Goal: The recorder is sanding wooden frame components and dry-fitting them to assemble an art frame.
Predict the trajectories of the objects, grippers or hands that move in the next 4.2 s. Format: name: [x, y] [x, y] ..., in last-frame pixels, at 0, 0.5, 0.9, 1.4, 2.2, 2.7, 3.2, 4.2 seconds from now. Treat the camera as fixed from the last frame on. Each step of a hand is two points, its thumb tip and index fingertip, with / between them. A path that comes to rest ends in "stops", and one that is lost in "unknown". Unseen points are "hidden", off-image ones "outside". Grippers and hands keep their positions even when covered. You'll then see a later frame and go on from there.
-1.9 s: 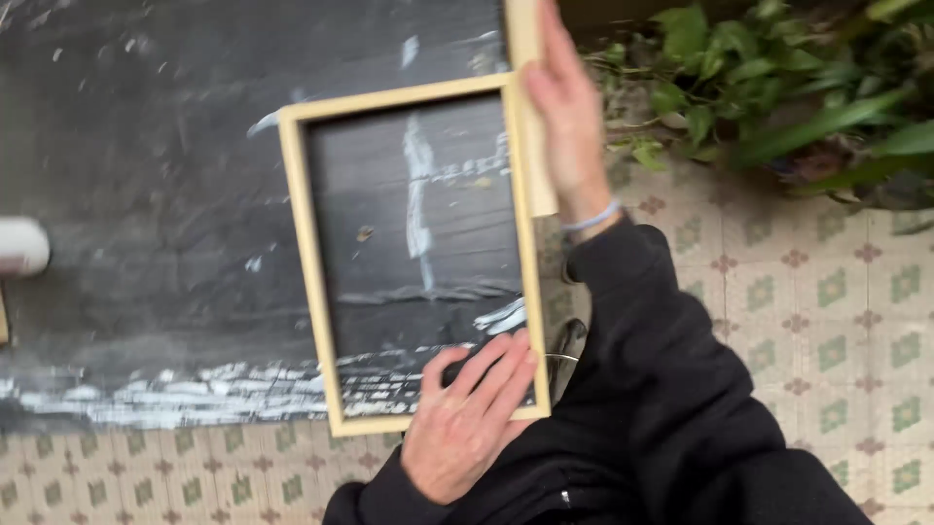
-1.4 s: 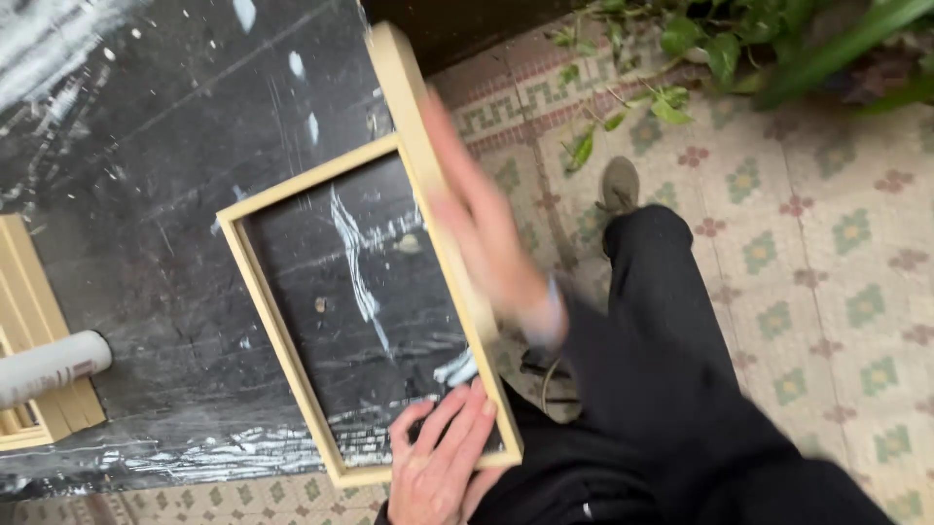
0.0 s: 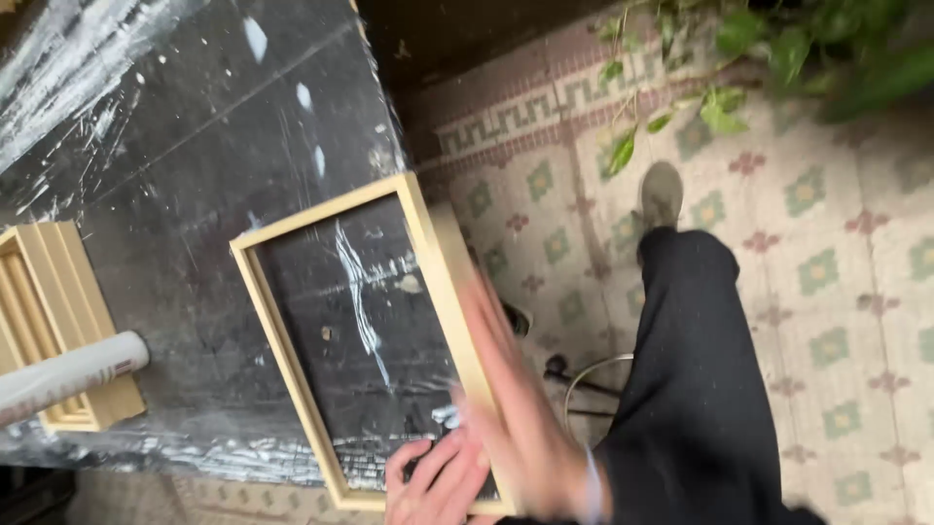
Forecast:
rectangular light wooden frame: [376, 347] [401, 326] [406, 309] [402, 309] [391, 332] [392, 334] [384, 340] [365, 336]
long wooden sanding block: [470, 350] [461, 320] [449, 277] [441, 180] [490, 341] [490, 349] [517, 428] [504, 439]
left hand: [495, 495]/[476, 440] [506, 491]/[494, 429] [494, 473]/[486, 420] [498, 472]/[490, 414] [513, 466]/[488, 410] [512, 462]/[488, 407] [509, 462]/[481, 412] [492, 461]/[475, 406]
right hand: [451, 349]/[452, 257] [454, 297]/[460, 194] [453, 285]/[448, 189] [442, 186]/[445, 114] [475, 390]/[517, 281] [483, 407]/[514, 305] [501, 440]/[526, 352] [502, 448]/[504, 390]

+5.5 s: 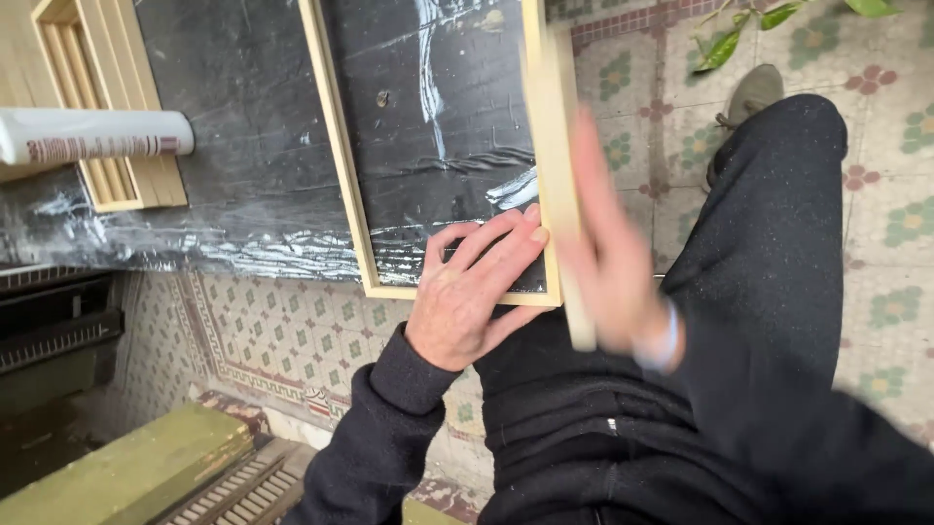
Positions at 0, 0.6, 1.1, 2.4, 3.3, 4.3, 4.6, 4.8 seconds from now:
rectangular light wooden frame: [435, 124] [422, 140] [421, 137] [428, 126] [451, 129] [439, 127] [441, 142] [441, 142]
long wooden sanding block: [560, 190] [545, 192] [565, 289] [608, 254] [565, 77] [511, 108] [549, 172] [537, 75]
left hand: [538, 310]/[534, 235] [533, 315]/[529, 238] [529, 313]/[526, 237] [537, 309]/[535, 215] [548, 322]/[533, 213] [542, 318]/[528, 217] stops
right hand: [557, 233]/[578, 151] [549, 230]/[568, 152] [559, 306]/[572, 230] [607, 276]/[623, 203] [552, 98]/outside [524, 169]/[516, 81] [537, 163]/[567, 57] [533, 113]/[567, 3]

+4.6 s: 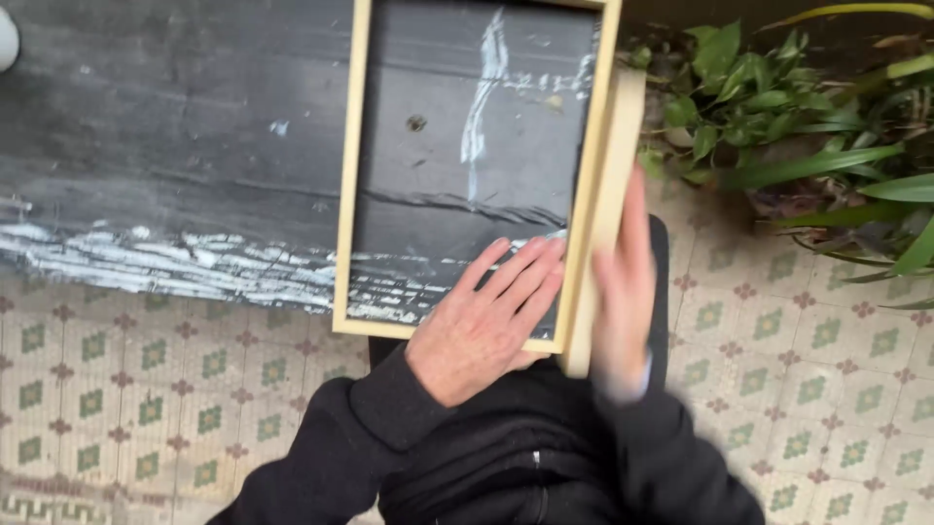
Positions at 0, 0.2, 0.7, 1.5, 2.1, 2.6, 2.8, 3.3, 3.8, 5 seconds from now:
rectangular light wooden frame: [470, 163] [468, 164] [461, 165] [473, 158] [459, 210] [465, 159] [465, 159] [503, 245] [426, 193] [406, 198]
long wooden sanding block: [606, 222] [612, 141] [598, 87] [693, 47] [702, 314] [712, 307] [713, 313] [705, 312] [619, 321] [589, 326]
left hand: [535, 353]/[557, 255] [538, 353]/[559, 256] [540, 351]/[558, 258] [535, 351]/[550, 250] [530, 350]/[548, 279] [574, 201]/[578, 141] outside [439, 52]/[415, 40] [249, 190]/[231, 188] [500, 340]/[527, 313]
right hand: [607, 212]/[641, 138] [609, 171]/[649, 98] [604, 78]/[626, 30] outside [704, 317]/[725, 277] [713, 309]/[738, 265] [717, 315]/[742, 270] [711, 313]/[735, 264] [631, 338]/[652, 274] [588, 337]/[611, 271]

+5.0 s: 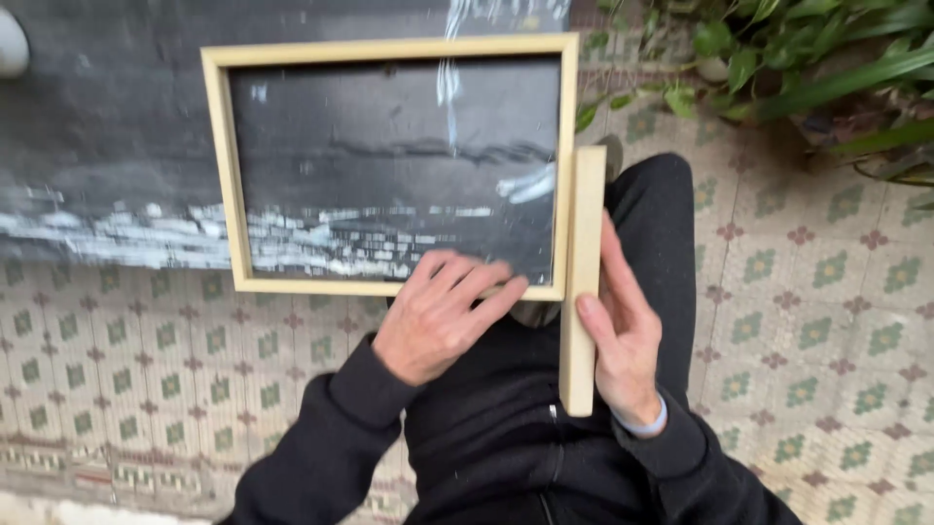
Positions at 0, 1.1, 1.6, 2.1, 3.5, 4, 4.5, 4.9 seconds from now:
long wooden sanding block: [582, 280] [582, 254] [570, 292] [566, 284] [562, 259] [576, 207] [577, 162] [601, 224]
left hand: [493, 300]/[516, 269] [532, 300]/[560, 216] [537, 300]/[554, 216] [533, 302]/[554, 218] [519, 300]/[543, 222] [523, 302]/[547, 223] [522, 301]/[558, 218] [527, 304]/[550, 227]
right hand: [581, 291]/[602, 222] [577, 269]/[610, 198] [570, 283]/[604, 211] [567, 270]/[600, 197] [563, 232]/[595, 158] [573, 199]/[602, 127] [575, 173]/[600, 102] [587, 237]/[610, 162]

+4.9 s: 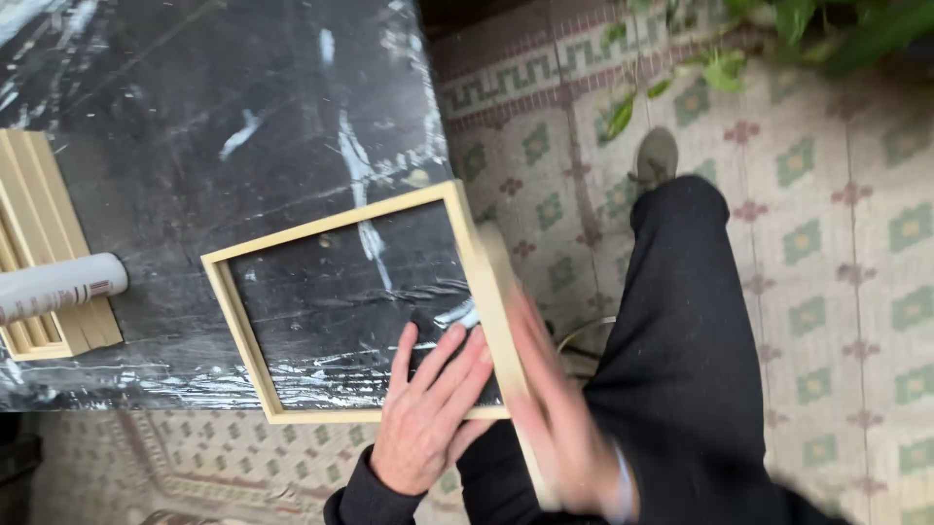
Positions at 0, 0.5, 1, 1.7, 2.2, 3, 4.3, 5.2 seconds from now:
long wooden sanding block: [515, 365] [494, 293] [461, 231] [494, 361] [495, 333] [483, 236] [505, 351] [493, 334]
left hand: [491, 419]/[489, 349] [491, 419]/[486, 351] [489, 421]/[481, 357] [495, 420]/[488, 352] [496, 411]/[485, 351] [496, 411]/[484, 348] [486, 402]/[483, 336] [481, 401]/[474, 335]
right hand: [507, 376]/[513, 297] [492, 323]/[497, 242] [467, 260]/[468, 176] [500, 348]/[498, 255] [469, 322]/[504, 221] [472, 270]/[498, 179] [509, 372]/[514, 304] [507, 371]/[509, 310]

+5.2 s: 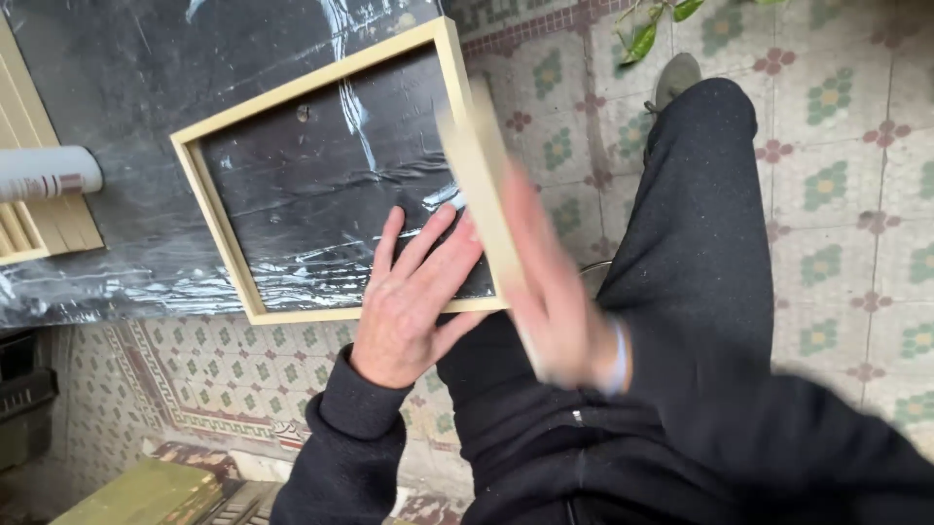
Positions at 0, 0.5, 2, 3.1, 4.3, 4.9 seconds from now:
rectangular light wooden frame: [343, 182] [331, 184] [328, 202] [340, 200] [350, 219] [354, 212]
long wooden sanding block: [496, 226] [469, 130] [506, 270] [473, 132] [506, 246] [481, 231]
right hand: [511, 271]/[514, 195] [488, 199]/[493, 107] [499, 271]/[513, 177] [462, 169]/[499, 59] [490, 234]/[537, 139] [485, 262]/[470, 185]

